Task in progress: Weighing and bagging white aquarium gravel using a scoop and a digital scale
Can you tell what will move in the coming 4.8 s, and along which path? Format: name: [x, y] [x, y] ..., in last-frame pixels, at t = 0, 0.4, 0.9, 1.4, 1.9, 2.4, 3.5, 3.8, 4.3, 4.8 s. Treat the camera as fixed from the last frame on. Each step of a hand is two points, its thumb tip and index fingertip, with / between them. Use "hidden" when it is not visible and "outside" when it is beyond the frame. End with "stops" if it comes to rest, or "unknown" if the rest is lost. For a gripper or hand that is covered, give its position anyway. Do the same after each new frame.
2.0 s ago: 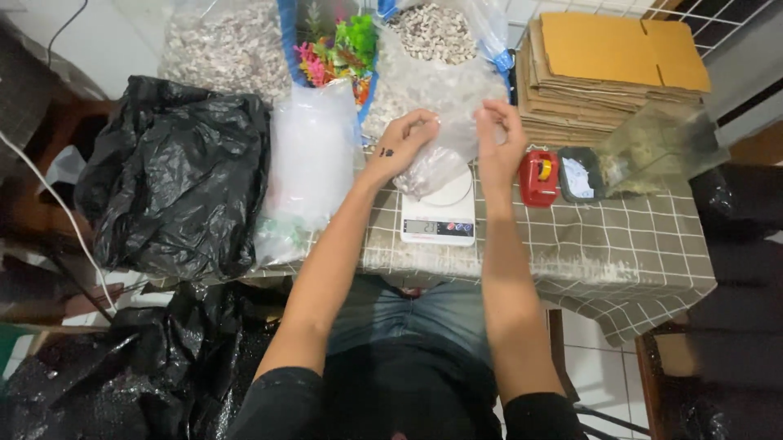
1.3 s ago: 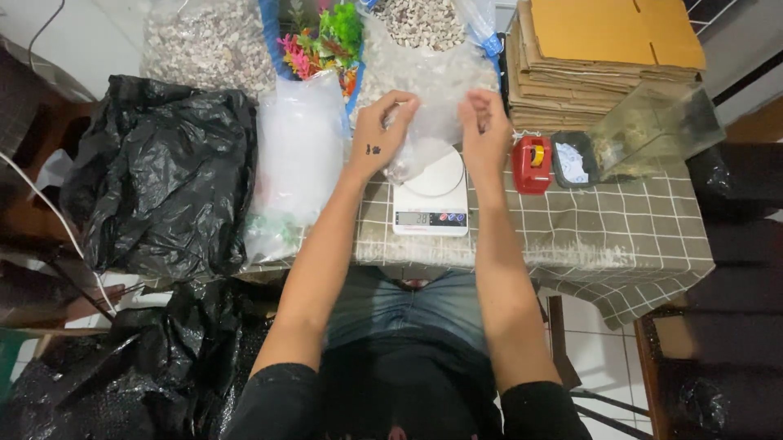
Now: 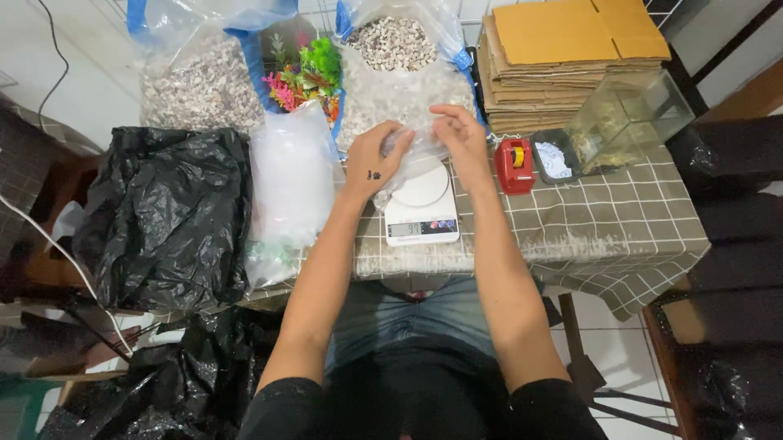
small clear plastic bag of gravel: [414, 159] [410, 170] [417, 160] [399, 152] [405, 148] [411, 153] [389, 124] [405, 100] [399, 124] [406, 134]
left hand: [412, 133]/[407, 137] [414, 143]/[415, 146] [408, 133]/[410, 139] [379, 115]/[387, 127] [388, 116]/[398, 126] [391, 123]/[401, 129] [339, 96]/[349, 91] [369, 88]/[369, 82] [348, 114]/[351, 79] [347, 112]/[344, 113]
right hand: [437, 123]/[434, 107] [418, 136]/[420, 128] [464, 109]/[457, 105] [416, 130]/[422, 131] [457, 108]/[441, 112] [467, 106]/[449, 98] [375, 168]/[392, 161] [420, 130]/[419, 125] [423, 121]/[442, 151] [453, 113]/[445, 152]

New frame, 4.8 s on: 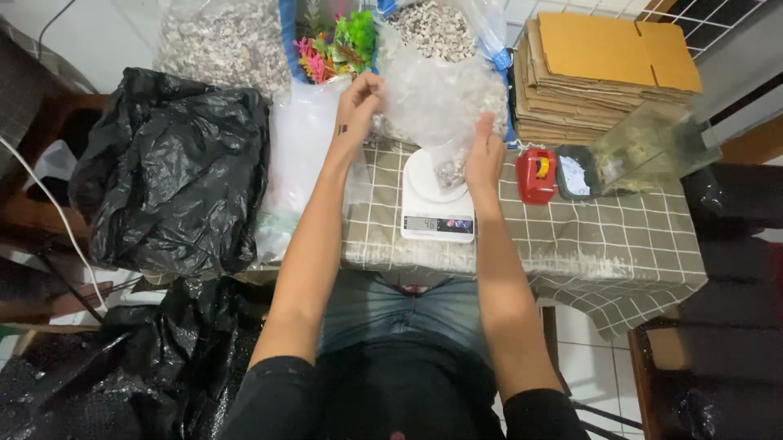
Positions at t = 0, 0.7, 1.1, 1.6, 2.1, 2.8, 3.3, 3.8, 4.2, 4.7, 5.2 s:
small clear plastic bag of gravel: [438, 128] [436, 118] [437, 118] [442, 134] [453, 121] [423, 127] [418, 146] [423, 119] [410, 108] [414, 114] [421, 120]
left hand: [382, 96]/[380, 96] [376, 79]/[378, 79] [373, 80]/[374, 83] [374, 77]/[377, 86] [376, 86]/[390, 79] [386, 87]/[382, 60] [387, 86]/[379, 85] [402, 93]/[402, 104] [362, 71]/[378, 62] [359, 74]/[361, 60] [362, 72]/[365, 64]
right hand: [491, 115]/[472, 153] [506, 113]/[460, 126] [484, 111]/[476, 140] [484, 113]/[469, 136] [496, 113]/[483, 124] [445, 134]/[451, 126] [435, 138]/[460, 163] [459, 131]/[450, 134] [444, 138]/[446, 149] [456, 126]/[463, 152] [455, 129]/[458, 150]

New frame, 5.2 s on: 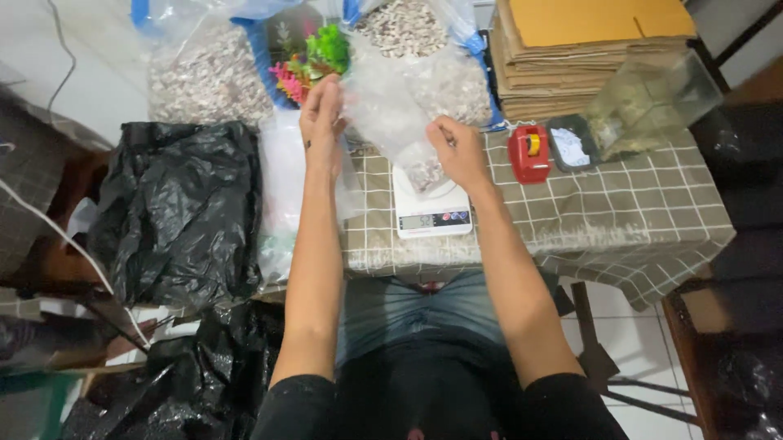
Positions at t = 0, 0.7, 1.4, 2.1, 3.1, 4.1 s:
small clear plastic bag of gravel: [398, 122] [407, 126] [413, 136] [476, 88] [411, 109] [422, 122]
left hand: [332, 86]/[335, 78] [342, 96]/[354, 90] [340, 94]/[342, 114] [435, 120]/[421, 106] [398, 129]/[394, 154] [421, 132]/[421, 126]
right hand: [431, 125]/[438, 145] [435, 121]/[450, 145] [436, 117]/[462, 145] [510, 95]/[481, 118] [436, 124]/[443, 140] [429, 121]/[429, 130]

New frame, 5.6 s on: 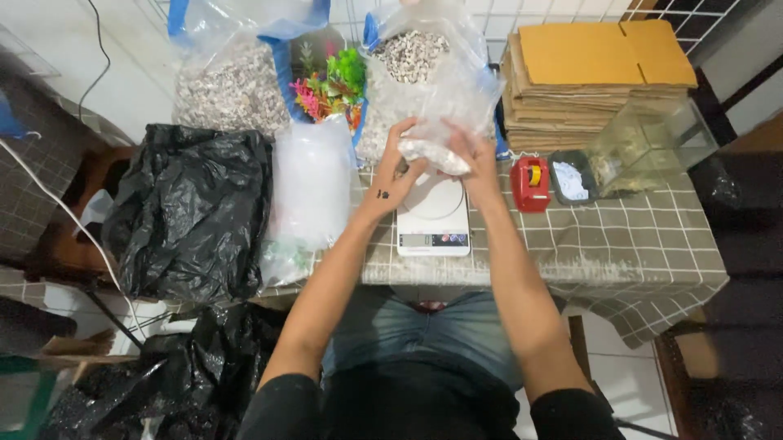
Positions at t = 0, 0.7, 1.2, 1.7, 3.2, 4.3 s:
small clear plastic bag of gravel: [443, 137] [435, 143] [432, 147] [428, 144] [422, 149] [422, 175]
left hand: [429, 158]/[429, 135] [421, 148]/[417, 154] [421, 147]/[402, 112] [416, 139]/[415, 125] [418, 150]/[413, 141] [425, 164]/[416, 174]
right hand: [452, 134]/[447, 123] [472, 120]/[452, 140] [444, 141]/[441, 134] [439, 147]/[437, 132] [441, 148]/[435, 145] [425, 157]/[436, 167]

